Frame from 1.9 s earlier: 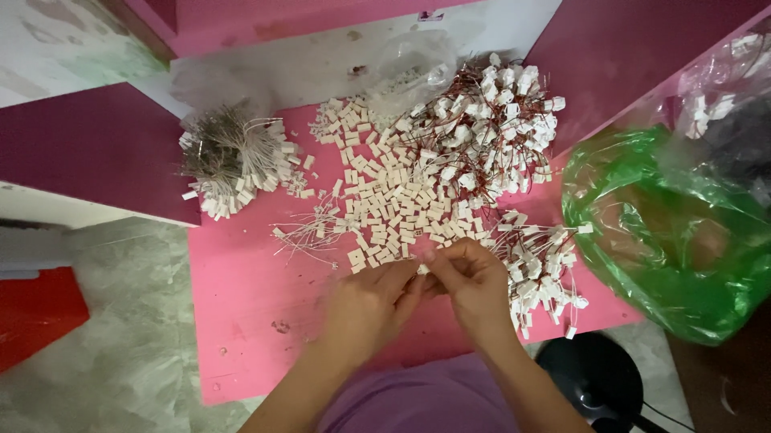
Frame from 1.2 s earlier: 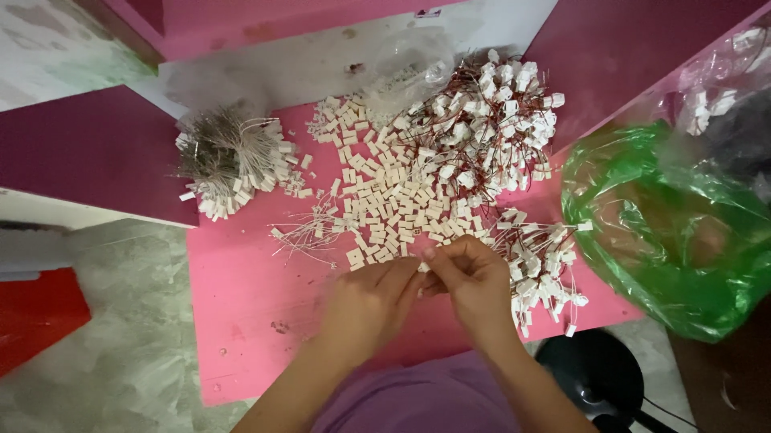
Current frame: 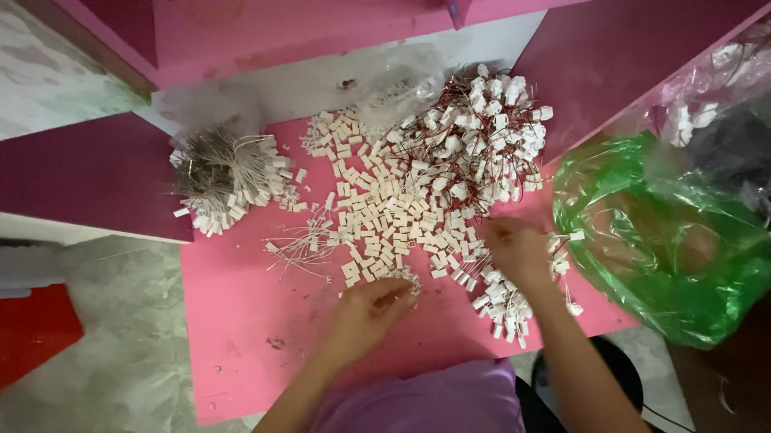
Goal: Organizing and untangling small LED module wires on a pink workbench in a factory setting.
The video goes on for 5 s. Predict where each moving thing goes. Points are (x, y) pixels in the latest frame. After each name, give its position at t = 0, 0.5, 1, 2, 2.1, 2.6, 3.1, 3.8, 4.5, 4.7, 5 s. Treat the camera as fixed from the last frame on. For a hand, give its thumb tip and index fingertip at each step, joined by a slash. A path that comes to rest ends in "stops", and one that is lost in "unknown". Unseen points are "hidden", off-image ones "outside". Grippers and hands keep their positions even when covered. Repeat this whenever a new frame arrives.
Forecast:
red wire with white socket: hidden (451, 223) (403, 265) (369, 333) (368, 332) (370, 340) (372, 346) (342, 365) (344, 362) (344, 358) (366, 343)
small white connector housing: hidden hidden hidden hidden hidden (422, 273) (429, 289) (428, 279) (412, 287) (412, 291) (413, 284)
left hand: (411, 301)/(410, 285) (404, 287)/(407, 283) (394, 252)/(397, 244) (393, 281)/(393, 286) (394, 281)/(392, 286) (390, 278)/(388, 281) (397, 283)/(398, 285) (398, 298)/(389, 306) (400, 298)/(391, 307) (401, 298)/(397, 306) (398, 299)/(398, 302)
right hand: (482, 230)/(486, 222) (452, 224)/(445, 231) (416, 264)/(404, 258) (424, 228)/(424, 222) (427, 228)/(431, 225) (425, 260)/(412, 258) (417, 265)/(411, 273) (446, 267)/(421, 268) (422, 275)/(405, 277) stops

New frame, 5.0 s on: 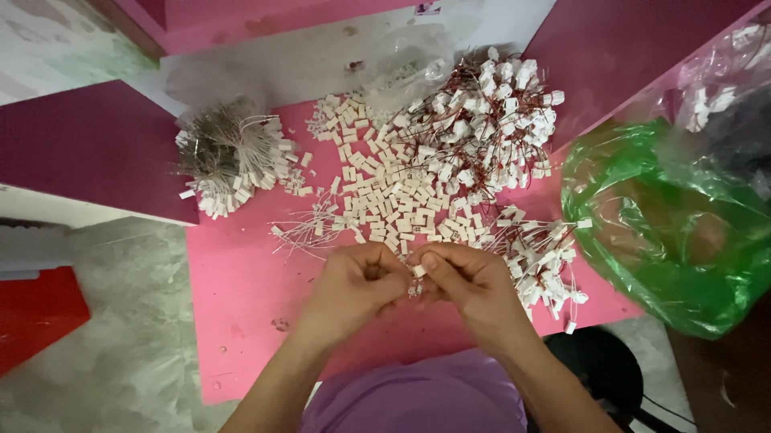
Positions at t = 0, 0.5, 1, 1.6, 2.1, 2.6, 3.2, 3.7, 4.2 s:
red wire with white socket: (371, 328) (394, 313) (404, 286) hidden hidden hidden (377, 298) (371, 311) (382, 284)
small white connector housing: (419, 271) (440, 284) (426, 280) (429, 264) (424, 262) (417, 270) (429, 272) (397, 273) hidden
loose bunch of white wires: (310, 229) (310, 229) (310, 229) (310, 229) (310, 229) (310, 229) (305, 231) (303, 243) (271, 251)
left hand: (404, 285)/(403, 288) (371, 288)/(374, 279) (415, 266)/(415, 255) (420, 281)/(417, 257) (417, 275)/(413, 258) (410, 282)/(408, 266) (293, 251)/(276, 253) (275, 241)/(281, 249) (273, 338)/(274, 321)
right hand: (428, 262)/(413, 261) (443, 269)/(435, 276) (431, 265)/(423, 274) (440, 250)/(430, 255) (437, 249)/(429, 254) (428, 260)/(419, 261) (432, 253)/(429, 266) (386, 252)/(385, 253) (400, 257)/(406, 270)

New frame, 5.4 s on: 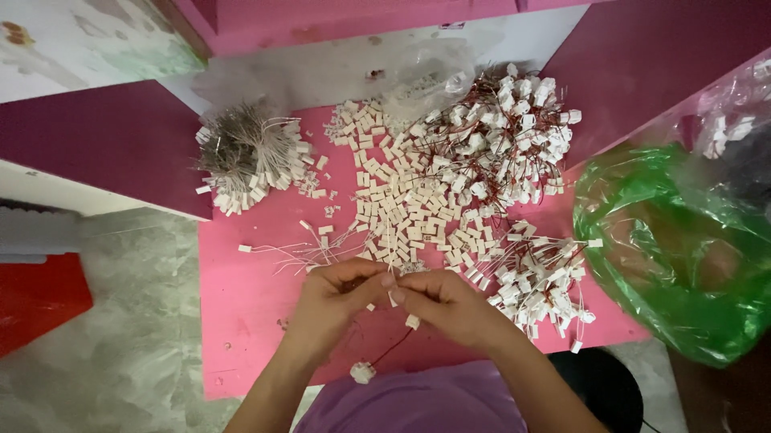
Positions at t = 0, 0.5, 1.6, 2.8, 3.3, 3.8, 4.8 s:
red wire with white socket: (363, 373) (371, 390) (400, 382) (409, 315) (402, 320) (413, 331) (438, 342)
small white connector housing: (412, 321) (418, 334) (421, 321) (464, 278) (464, 275) (464, 277) (492, 271)
white wire with plug: (393, 274) (390, 260) (399, 240) (398, 296) (413, 275) (398, 304) (428, 308)
left hand: (387, 280)/(393, 276) (387, 253)/(391, 249) (397, 263)/(404, 262) (418, 265)/(424, 273) (416, 264)/(417, 275) (417, 272)/(425, 281) (431, 284)/(440, 292)
right hand: (395, 291)/(396, 312) (396, 307)/(399, 322) (400, 296)/(393, 300) (456, 243)/(446, 245) (457, 239)/(447, 238) (449, 244)/(439, 243) (476, 240)/(462, 239)

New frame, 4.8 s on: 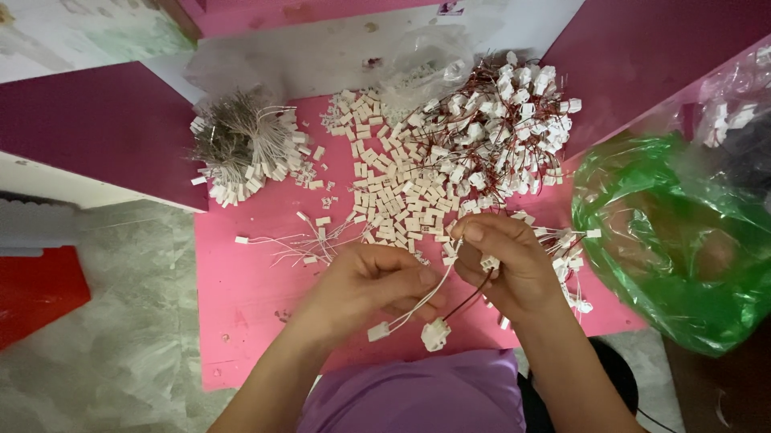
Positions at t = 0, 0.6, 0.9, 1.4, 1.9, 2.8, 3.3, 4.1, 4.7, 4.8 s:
red wire with white socket: (435, 334) (406, 323) (401, 327) (381, 311) (371, 315) hidden hidden hidden (431, 277) (433, 283)
small white connector housing: (489, 263) (465, 269) (454, 274) (431, 253) (438, 254) (426, 253) (420, 261) (422, 259) (479, 258) (480, 263)
white wire with plug: (424, 300) (411, 282) (423, 248) (409, 259) (414, 264) hidden hidden hidden (450, 271) (450, 276)
left hand: (427, 276)/(436, 285) (422, 253)/(434, 256) (416, 256)/(418, 263) (404, 266)/(399, 279) (402, 264)/(397, 275) (411, 265)/(413, 274) (406, 267)/(401, 275) (408, 266)/(405, 271) (399, 279)/(397, 276) (395, 282)/(396, 274)
right hand: (473, 232)/(459, 231) (452, 234)/(443, 234) (444, 238)/(431, 243) (452, 251)/(439, 240) (448, 256)/(434, 245) (431, 258)/(416, 248) (422, 267)/(411, 256) (427, 263)/(412, 253) (492, 255)/(480, 252) (492, 259)/(480, 255)

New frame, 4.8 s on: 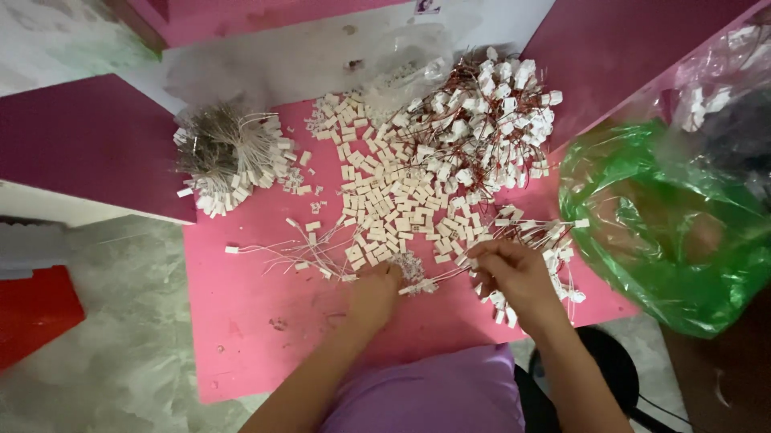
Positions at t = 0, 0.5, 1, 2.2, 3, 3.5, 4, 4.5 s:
small white connector housing: (472, 262) (449, 268) (426, 273) (419, 272) hidden hidden hidden hidden
left hand: (391, 285)/(391, 277) (410, 264)/(413, 255) (414, 264)/(421, 247) (411, 283)/(415, 269) (342, 241)/(338, 244) (350, 254)/(340, 247) (326, 236)/(327, 238) (331, 241)/(331, 238)
right hand: (483, 257)/(472, 254) (418, 274)/(414, 279) (429, 262)/(418, 266) (430, 260)/(427, 264) (482, 223)/(480, 216) (393, 239)/(376, 215) (430, 236)/(428, 219) (428, 226)/(435, 225)

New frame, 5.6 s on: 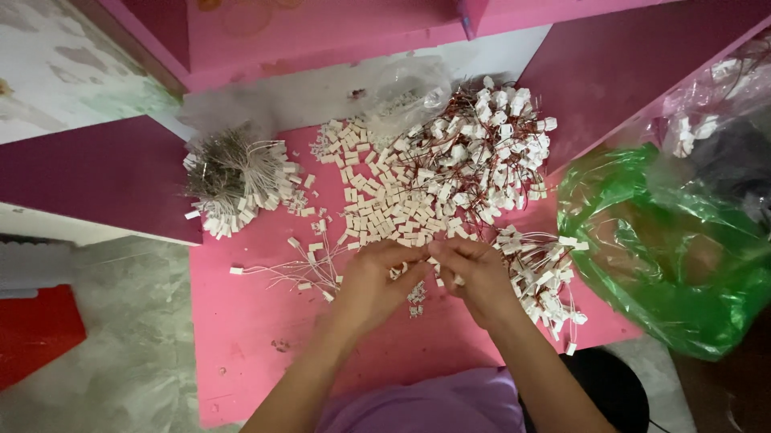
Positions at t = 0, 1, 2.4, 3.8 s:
white wire with plug: (399, 271) (391, 265) (413, 280) (412, 301)
small white connector housing: (435, 263) (428, 344) (452, 309) (432, 291)
left hand: (422, 266)/(422, 250) (387, 256)/(394, 253) (412, 298)/(420, 296) (400, 304)/(400, 316)
right hand: (436, 244)/(428, 255) (400, 312)/(391, 311) (427, 271)/(422, 279) (446, 292)/(426, 280)

